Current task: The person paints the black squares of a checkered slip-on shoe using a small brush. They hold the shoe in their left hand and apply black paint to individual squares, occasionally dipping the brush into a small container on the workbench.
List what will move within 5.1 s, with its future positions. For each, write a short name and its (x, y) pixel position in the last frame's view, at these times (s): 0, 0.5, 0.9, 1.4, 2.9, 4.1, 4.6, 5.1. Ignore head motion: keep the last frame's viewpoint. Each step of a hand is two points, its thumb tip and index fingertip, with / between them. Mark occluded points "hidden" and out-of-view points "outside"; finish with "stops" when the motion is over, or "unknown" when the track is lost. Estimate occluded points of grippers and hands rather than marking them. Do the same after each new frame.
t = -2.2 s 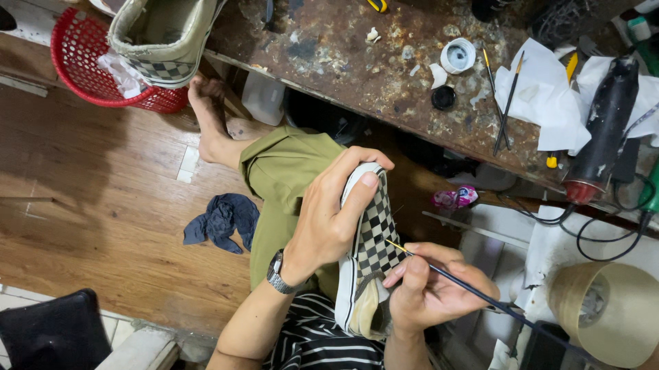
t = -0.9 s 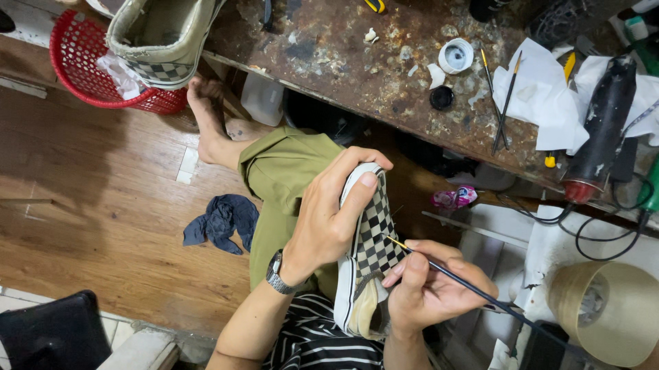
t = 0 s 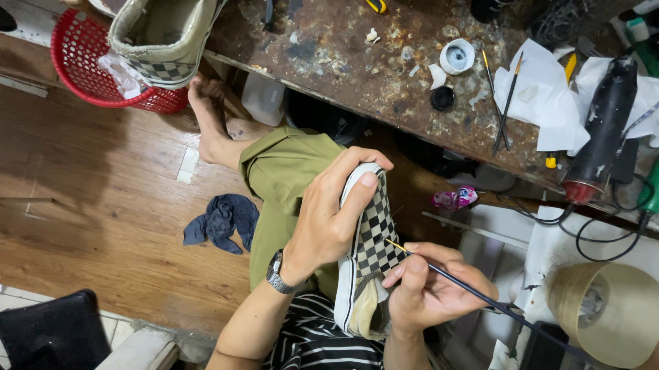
long dark blue paintbrush: (488, 300) (488, 300) (488, 301) (488, 301) (487, 300) (531, 108) (527, 105) (546, 191)
left hand: (370, 174)/(387, 171) (370, 174)/(388, 171) (369, 174)/(386, 170) (370, 173)/(387, 169) (369, 173)/(387, 169) (368, 169)/(388, 159) (368, 167)/(388, 159) (358, 165)/(380, 167)
right hand: (422, 257)/(456, 269) (421, 256)/(454, 268) (421, 258)/(453, 271) (420, 258)/(451, 269) (421, 256)/(454, 269) (476, 98)/(507, 91) (475, 97)/(502, 90) (511, 177)/(553, 177)

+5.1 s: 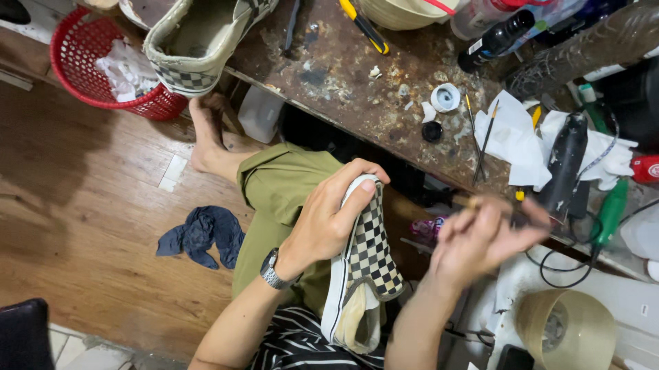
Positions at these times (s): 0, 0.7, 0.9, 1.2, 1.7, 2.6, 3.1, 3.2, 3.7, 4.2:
long dark blue paintbrush: (520, 216) (479, 318) (475, 319) (472, 318) (464, 320) stops
right hand: (491, 203)/(526, 204) (416, 270)/(448, 282) (410, 271)/(444, 282) (409, 269)/(442, 280) (407, 271)/(439, 284) stops

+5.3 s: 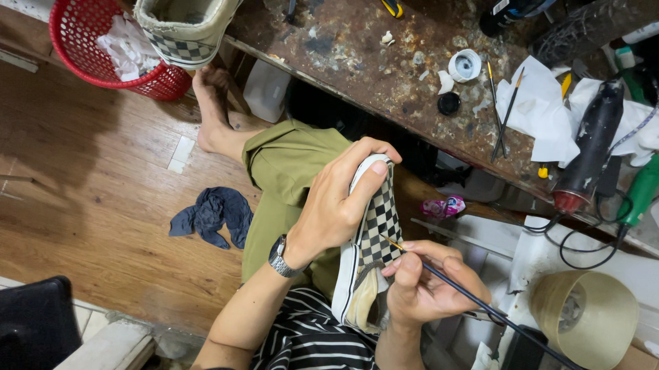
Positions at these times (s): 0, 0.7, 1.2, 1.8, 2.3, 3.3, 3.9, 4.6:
long dark blue paintbrush: (483, 304) (493, 305) (488, 303) (489, 300) (487, 296) stops

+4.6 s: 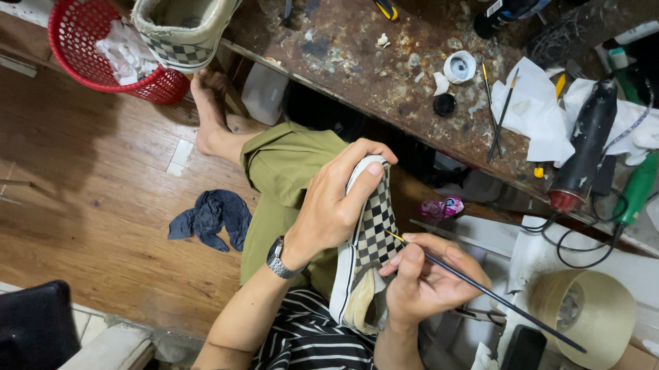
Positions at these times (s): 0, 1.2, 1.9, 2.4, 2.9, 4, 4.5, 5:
checkered slip-on shoe: (367, 247) (367, 247) (380, 255) (345, 231) (338, 226) (333, 188) (346, 160) (349, 159)
long dark blue paintbrush: (484, 290) (491, 292) (569, 263) (520, 229) (539, 195) (554, 112) (526, 101) (520, 101)
left hand: (377, 163)/(393, 165) (378, 162)/(394, 164) (343, 180)/(367, 165) (248, 271)/(252, 220) (227, 289)/(268, 222) (349, 273)/(283, 195) (364, 252)/(297, 173) (370, 250)/(301, 173)
right hand: (421, 245)/(453, 256) (425, 245)/(455, 257) (517, 235)/(548, 241) (489, 214)/(516, 213) (498, 170)/(523, 170) (507, 91)/(532, 89) (476, 96)/(505, 83) (472, 95)/(501, 82)

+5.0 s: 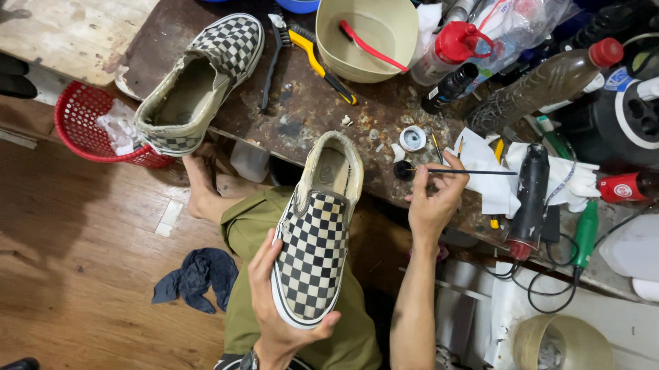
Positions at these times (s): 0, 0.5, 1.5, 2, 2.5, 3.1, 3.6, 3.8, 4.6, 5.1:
checkered slip-on shoe: (317, 232) (314, 229) (287, 222) (279, 227) stops
long dark blue paintbrush: (462, 172) (463, 205) (400, 259) (400, 281) (372, 289) stops
left hand: (338, 316)/(275, 247) (330, 308)/(272, 242) (291, 305)/(243, 227) (274, 303)/(228, 220) (274, 302)/(229, 219) (276, 304)/(229, 220) stops
right hand: (423, 168)/(445, 157) (446, 195)/(472, 192) (348, 263)/(380, 243) (345, 277)/(382, 268) (336, 276)/(372, 277) (328, 279)/(365, 280) stops

